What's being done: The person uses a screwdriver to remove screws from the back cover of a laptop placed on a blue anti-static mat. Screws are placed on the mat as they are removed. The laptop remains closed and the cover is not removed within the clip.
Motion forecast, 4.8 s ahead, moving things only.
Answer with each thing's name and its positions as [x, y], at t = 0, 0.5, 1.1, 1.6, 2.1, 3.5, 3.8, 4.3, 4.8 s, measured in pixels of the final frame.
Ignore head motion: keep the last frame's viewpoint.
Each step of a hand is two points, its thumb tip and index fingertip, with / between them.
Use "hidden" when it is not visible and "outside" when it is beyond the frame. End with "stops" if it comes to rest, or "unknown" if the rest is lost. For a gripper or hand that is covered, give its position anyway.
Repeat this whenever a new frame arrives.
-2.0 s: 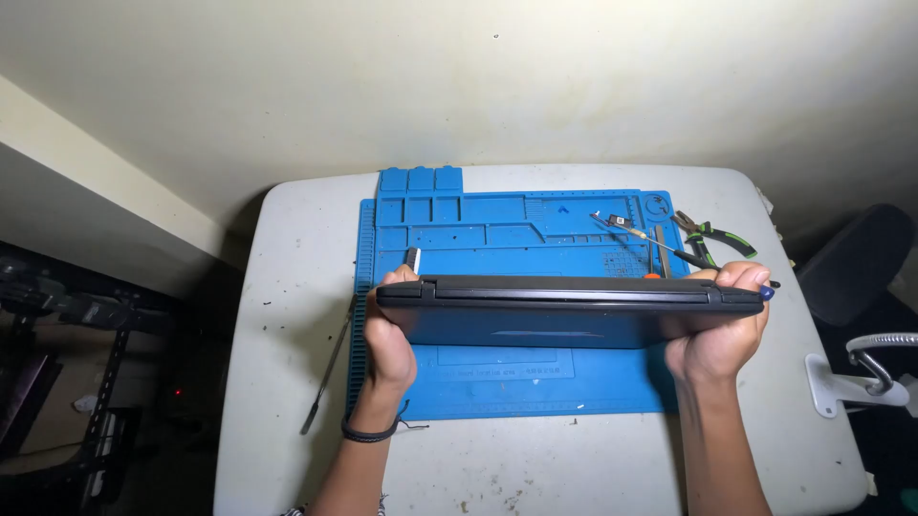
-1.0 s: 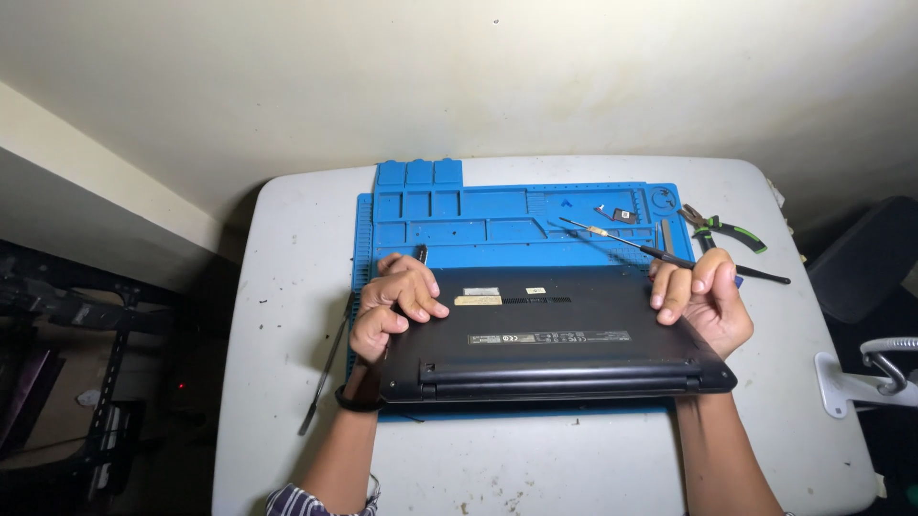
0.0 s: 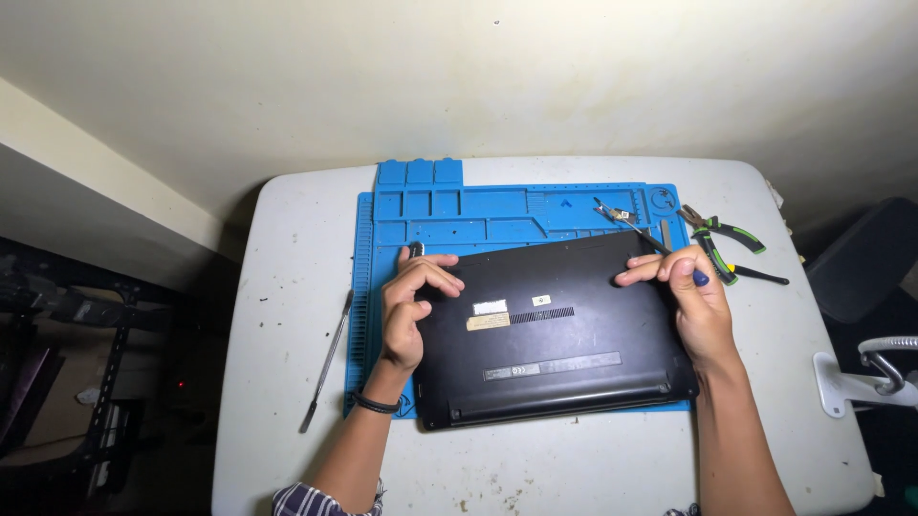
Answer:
black laptop: [551, 328] [528, 324] stops
black precision screwdriver with blue cap: [657, 245] [637, 241] [638, 238] [659, 238] [648, 240] [605, 239] [616, 267] [593, 288] [583, 266]
left hand: [426, 306]/[454, 302] [411, 291]/[441, 283] [421, 272]/[431, 238] [428, 265]/[431, 240] [420, 264]/[420, 253] [417, 269]/[422, 260] [417, 268]/[416, 243] [471, 275]/[477, 252] [556, 284]/[573, 277]
right hand: [690, 259]/[665, 281] [644, 264]/[631, 287] [619, 268]/[613, 293] [653, 261]/[639, 287] [631, 262]/[622, 285] [594, 274]/[579, 247] [661, 294]/[606, 259] [642, 274]/[600, 295] [594, 250]/[569, 277]

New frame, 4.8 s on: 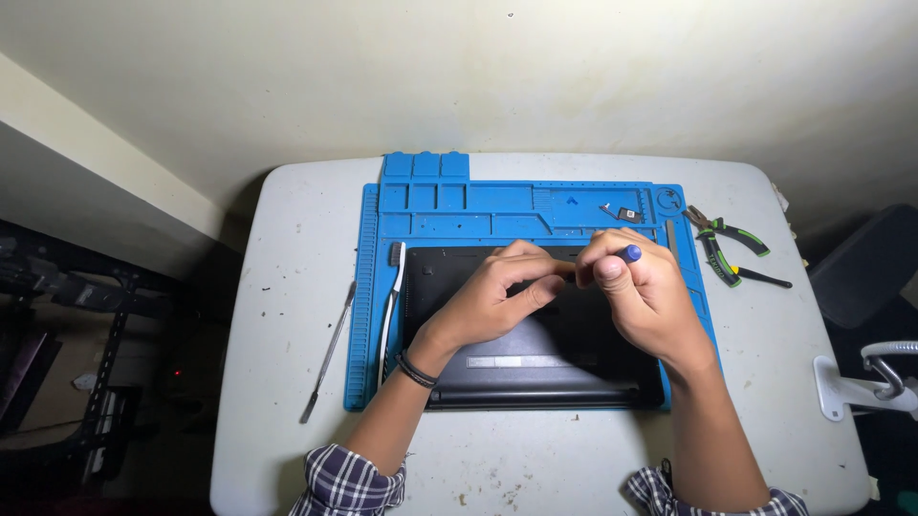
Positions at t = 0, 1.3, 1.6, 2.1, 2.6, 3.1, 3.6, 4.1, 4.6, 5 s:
black precision screwdriver with blue cap: [592, 267] [585, 254] [583, 250] [579, 238] [571, 236] [568, 235] [563, 241] [577, 243] [580, 270] [587, 270]
left hand: [564, 284]/[581, 277] [573, 274]/[573, 272] [584, 276]/[562, 269] [570, 265]/[561, 255] [558, 260]/[554, 260] [564, 263]/[561, 253] [569, 265]/[554, 259] [570, 266]/[560, 258] [520, 250]/[543, 252] [514, 311]/[517, 296]
right hand: [605, 250]/[577, 277] [581, 247]/[562, 252] [587, 249]/[567, 245] [574, 237]/[569, 202] [564, 238]/[549, 207] [562, 238]/[549, 210] [566, 246]/[556, 234] [580, 244]/[570, 246] [601, 266]/[587, 250] [586, 257]/[626, 246]

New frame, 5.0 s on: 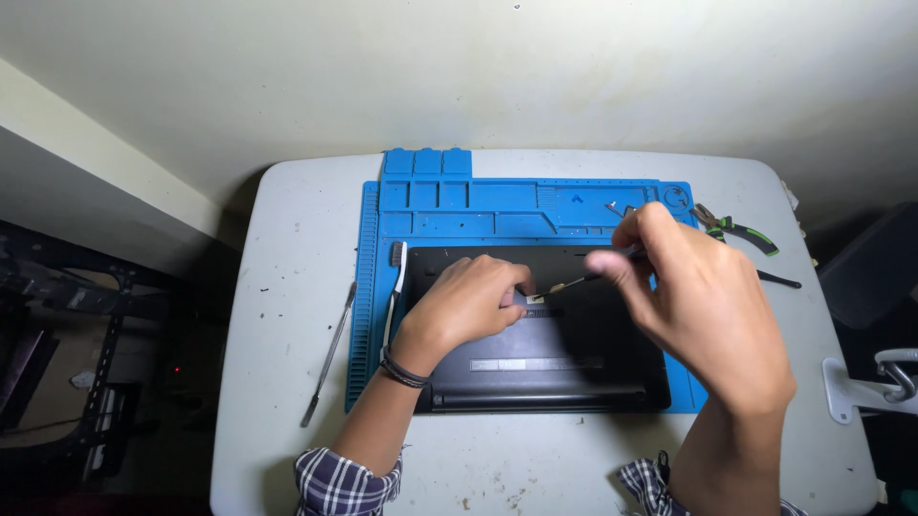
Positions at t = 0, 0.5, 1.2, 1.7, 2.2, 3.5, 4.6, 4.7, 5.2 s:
black precision screwdriver with blue cap: [595, 275] [602, 278] [615, 272] [613, 270] [620, 270] [701, 232] stops
left hand: [518, 313]/[521, 298] [520, 311]/[523, 299] [530, 299]/[532, 299] [538, 295]/[523, 293] [530, 290]/[527, 302] [551, 309]/[544, 289] stops
right hand: [595, 262]/[636, 251] [621, 286]/[615, 283] [638, 261]/[654, 266] [632, 261]/[642, 261] [638, 260]/[654, 264] [732, 207]/[748, 222] stops

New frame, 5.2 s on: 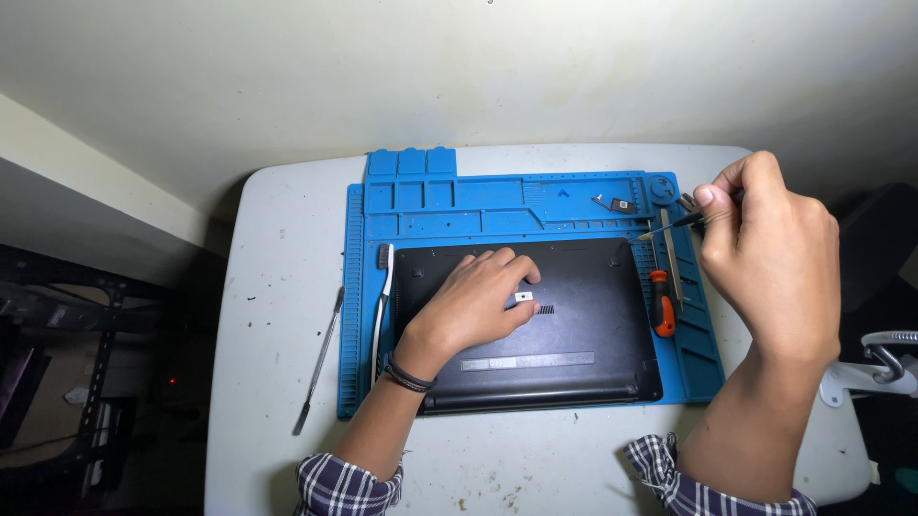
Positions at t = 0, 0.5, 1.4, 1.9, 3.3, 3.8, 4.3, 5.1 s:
black precision screwdriver with blue cap: [687, 219] [689, 217] [691, 220] [690, 218] [688, 211] [688, 210] [686, 210] [684, 195]
left hand: [540, 306]/[533, 286] [539, 305]/[534, 285] [538, 305]/[534, 285] [538, 305]/[534, 286] [539, 306]/[546, 268] [538, 306]/[546, 267] [537, 306]/[545, 269] [526, 300]/[521, 259]
right hand: [715, 193]/[729, 204] [718, 190]/[732, 203] [721, 190]/[736, 203] [719, 189]/[734, 202] [715, 191]/[727, 181] [719, 203]/[721, 181] [715, 212]/[710, 189] [713, 167]/[711, 122]

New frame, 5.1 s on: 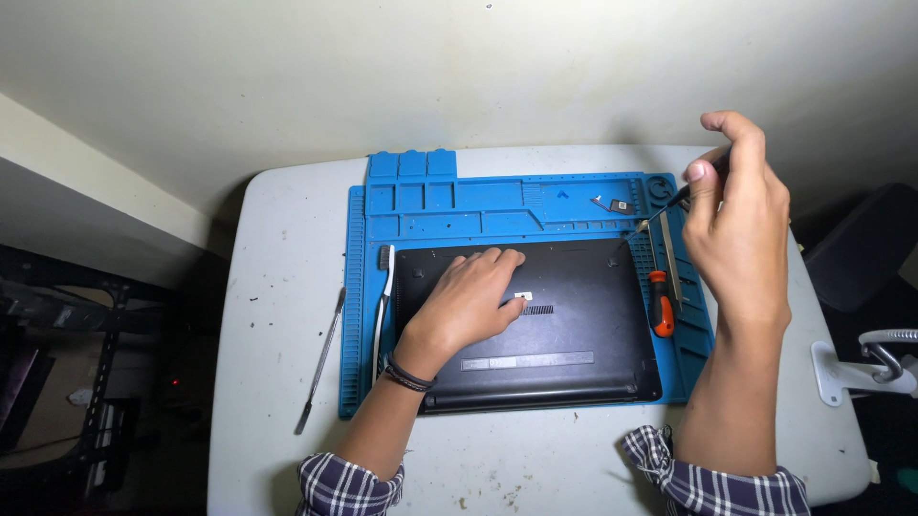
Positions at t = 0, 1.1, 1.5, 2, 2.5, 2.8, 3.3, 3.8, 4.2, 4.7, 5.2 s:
black precision screwdriver with blue cap: [680, 195] [686, 204] [687, 204] [692, 205] [692, 204] [691, 205] [691, 209] [693, 210] [690, 211] [686, 207] [657, 222]
left hand: [525, 300]/[520, 260] [534, 337]/[522, 271] [533, 338]/[522, 270] [534, 338]/[522, 271] [533, 339]/[521, 270] [534, 339]/[522, 270] [536, 340]/[522, 270] [535, 340]/[523, 270] [534, 341]/[522, 270] [545, 304]/[533, 257] [524, 271]/[525, 272]
right hand: [708, 167]/[706, 123] [708, 185]/[731, 164] [715, 194]/[730, 165] [720, 198]/[725, 162] [722, 204]/[741, 172] [715, 192]/[733, 175] [716, 198]/[713, 185] [727, 209]/[722, 187] [715, 209]/[718, 188] [716, 190]/[736, 179] [683, 197]/[723, 191]

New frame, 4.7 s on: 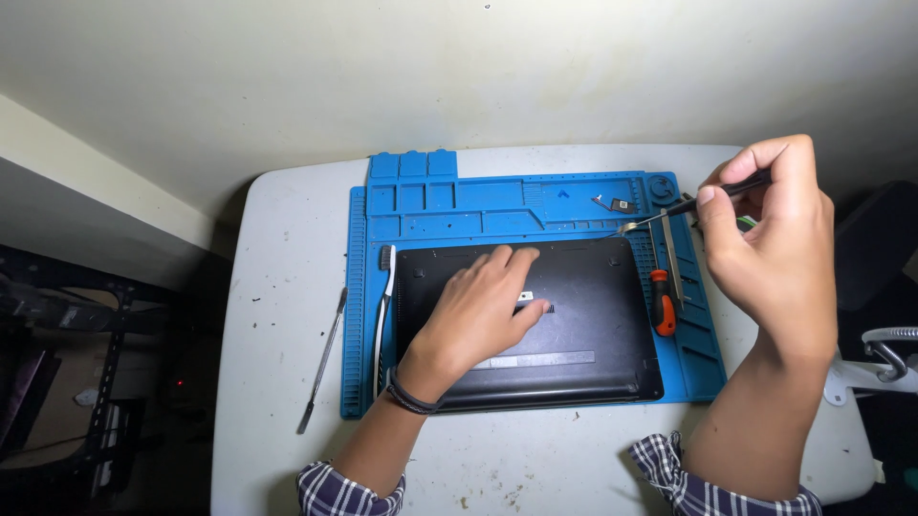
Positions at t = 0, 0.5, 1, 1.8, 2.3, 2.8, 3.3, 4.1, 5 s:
black precision screwdriver with blue cap: [686, 206] [656, 222] [619, 234] [451, 221] [418, 214] [407, 213] [404, 212] [408, 205] [395, 195]
left hand: [545, 304]/[533, 258] [525, 271]/[525, 272] [552, 281]/[544, 269] [562, 308]/[538, 260] [543, 299]/[522, 265] [480, 307]/[469, 289] [475, 316]/[464, 305] [528, 304]/[509, 305] [530, 304]/[529, 276]
right hand: [715, 190]/[735, 178] [682, 197]/[721, 191] [631, 212]/[660, 206] [467, 207]/[465, 195] [429, 203]/[413, 184] [414, 200]/[395, 180] [400, 189]/[388, 171] [403, 177]/[399, 157] [399, 173]/[386, 157]

